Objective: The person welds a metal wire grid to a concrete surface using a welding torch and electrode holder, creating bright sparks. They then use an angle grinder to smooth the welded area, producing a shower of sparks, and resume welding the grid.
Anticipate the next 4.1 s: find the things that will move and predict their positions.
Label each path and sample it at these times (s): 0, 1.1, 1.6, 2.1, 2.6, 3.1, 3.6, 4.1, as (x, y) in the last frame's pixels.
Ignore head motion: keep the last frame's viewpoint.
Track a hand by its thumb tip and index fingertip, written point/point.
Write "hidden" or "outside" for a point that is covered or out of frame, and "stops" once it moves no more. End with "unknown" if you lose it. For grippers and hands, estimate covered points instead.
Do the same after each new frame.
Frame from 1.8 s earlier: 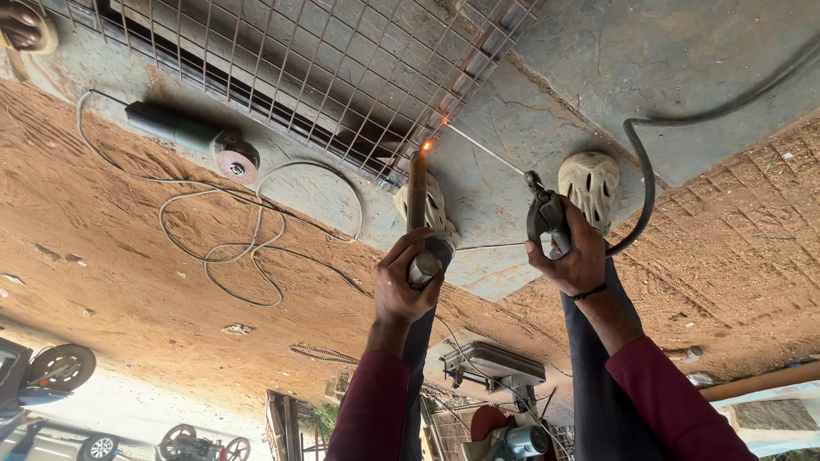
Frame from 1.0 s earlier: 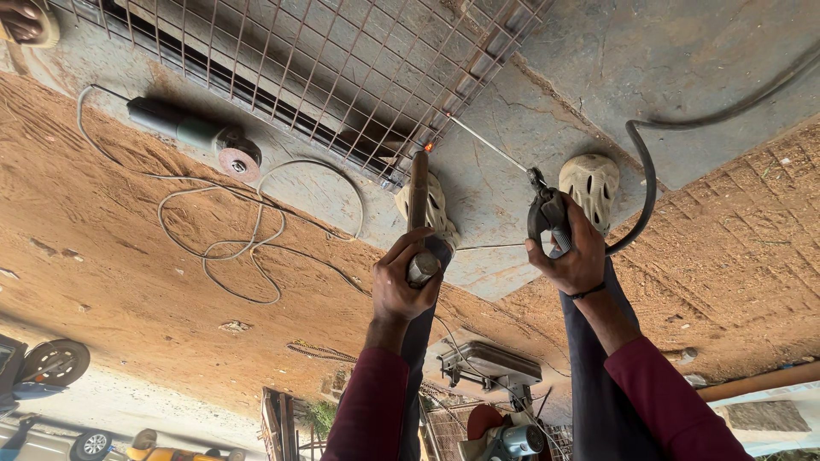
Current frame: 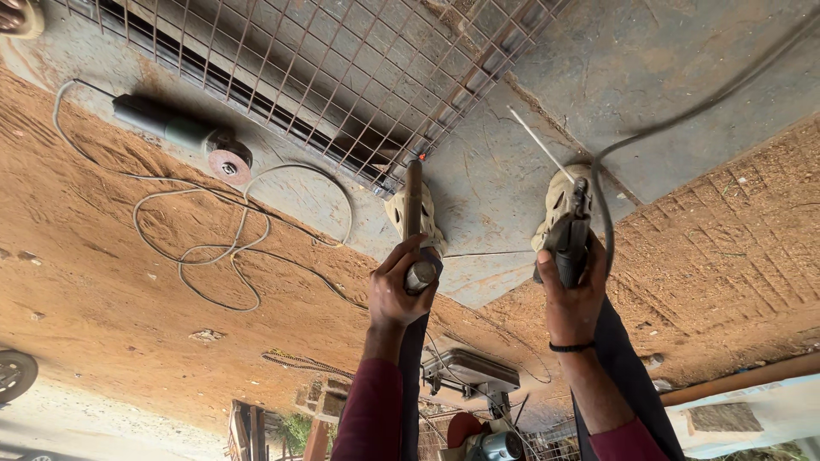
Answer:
black electrode holder with welding rod: (569, 236) (531, 228) (525, 235) (520, 233) (521, 231) (527, 231) (520, 227) (517, 225)
right hand: (544, 259)/(581, 231) (517, 262)/(540, 212) (512, 265)/(535, 209) (506, 258)/(528, 204) (507, 259)/(529, 206) (514, 258)/(538, 208) (507, 256)/(530, 202) (504, 253)/(525, 203)

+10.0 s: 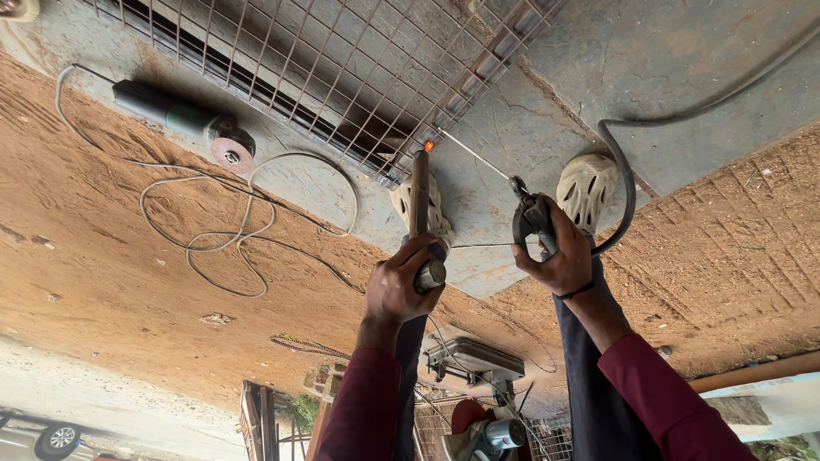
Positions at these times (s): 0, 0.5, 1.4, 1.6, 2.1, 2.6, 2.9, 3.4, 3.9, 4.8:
black electrode holder with welding rod: (532, 218) (524, 224) (528, 148) (534, 127) (529, 101) (523, 88) stops
left hand: (437, 273)/(432, 261) (441, 273)/(435, 253) (447, 279)/(442, 256) stops
right hand: (514, 244)/(544, 196) (510, 253)/(535, 198) (516, 185)/(534, 130) (520, 165)/(539, 114) (528, 155)/(532, 71) (524, 136)/(530, 66) (523, 135)/(528, 68) (532, 130)/(539, 62) (526, 132)/(534, 70) (520, 137)/(526, 66)

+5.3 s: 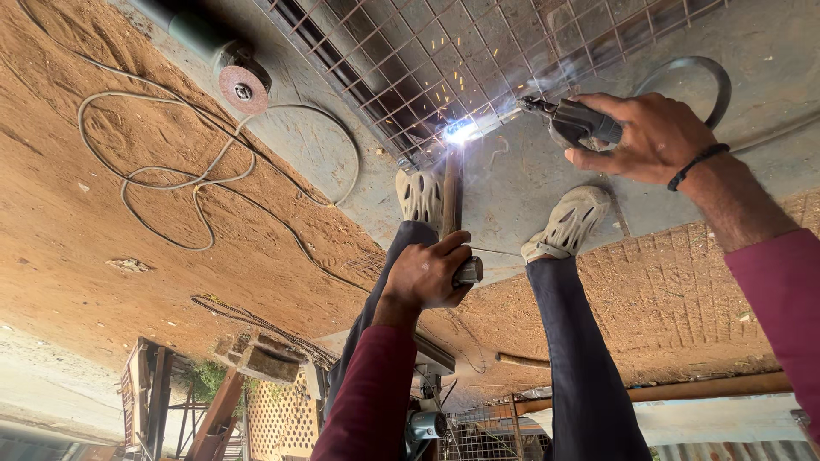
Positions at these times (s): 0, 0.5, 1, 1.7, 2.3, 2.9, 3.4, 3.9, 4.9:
black electrode holder with welding rod: (579, 122) (584, 122) (583, 122) (584, 124) (583, 120) (586, 124) (600, 245) (578, 240) (559, 231)
right hand: (573, 166)/(586, 105) (576, 165)/(587, 106) (574, 165)/(588, 106) (574, 167)/(586, 108) (573, 163)/(586, 101) (575, 168)/(588, 105) (566, 271)/(607, 231) (548, 259)/(584, 234) (535, 252)/(566, 225)

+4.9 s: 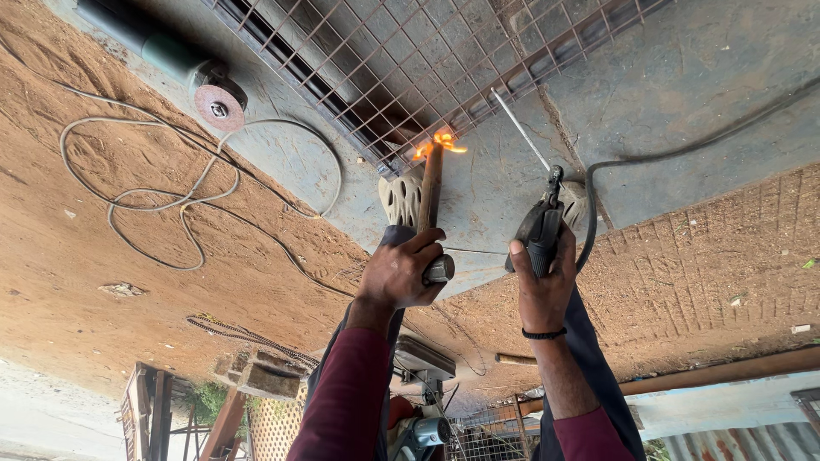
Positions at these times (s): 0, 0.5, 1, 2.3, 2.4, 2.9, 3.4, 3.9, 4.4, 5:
wooden-handled hammer: (429, 214) (429, 213) (429, 212) (436, 224) (439, 229) (425, 226) (427, 219) (427, 213) (424, 214) (421, 210)
black electrode holder with welding rod: (539, 227) (538, 226) (538, 223) (547, 236) (549, 238) (548, 239) (546, 236) (540, 231) (527, 223) (521, 227)
left hand: (440, 276)/(440, 255) (439, 274)/(441, 253) (440, 274)/(441, 253) (460, 287)/(454, 263) (462, 289)/(456, 267) (449, 280)/(442, 259) (447, 272)/(442, 249) (447, 263)/(445, 237) (446, 267)/(443, 239) (439, 255)/(438, 230)
right hand: (515, 249)/(547, 219) (514, 245)/(547, 218) (515, 245)/(548, 214) (523, 257)/(552, 230) (524, 258)/(551, 232) (526, 262)/(552, 233) (523, 262)/(551, 231) (517, 261)/(552, 220) (509, 251)/(542, 196) (504, 252)/(536, 205)

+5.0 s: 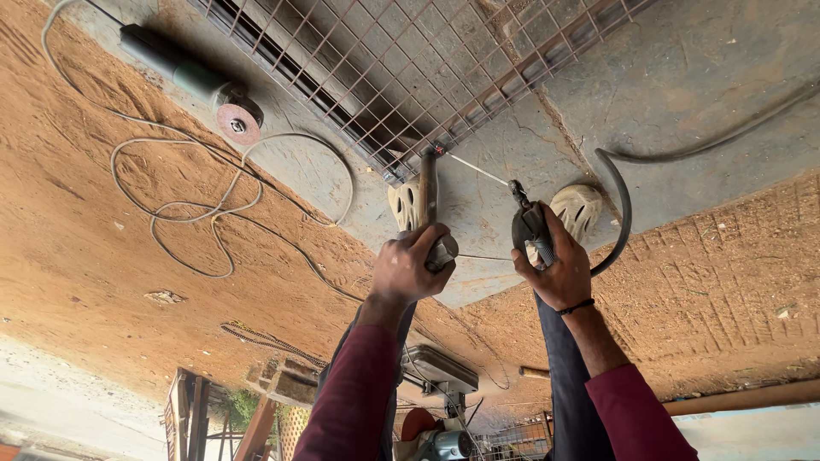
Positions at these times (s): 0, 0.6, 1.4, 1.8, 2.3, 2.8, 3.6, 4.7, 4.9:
wooden-handled hammer: (429, 210) (426, 204) (436, 203) (413, 193) (418, 197) (419, 198) (421, 202) stops
black electrode holder with welding rod: (529, 225) (508, 235) (479, 247) (476, 251) (472, 247) (474, 243) stops
left hand: (448, 253)/(446, 229) (442, 241)/(449, 220) (429, 248)/(440, 226) (385, 217)/(390, 195) (393, 226)/(398, 203) (401, 231)/(409, 210) (410, 238)/(417, 215) (418, 244)/(424, 223) (417, 243)/(423, 221)
right hand: (513, 250)/(544, 203) (486, 254)/(513, 227) (460, 262)/(493, 238) (456, 262)/(492, 237) (451, 263)/(483, 237) (453, 258)/(485, 231) (448, 255)/(483, 229) (453, 252)/(487, 227) (454, 251)/(488, 226)

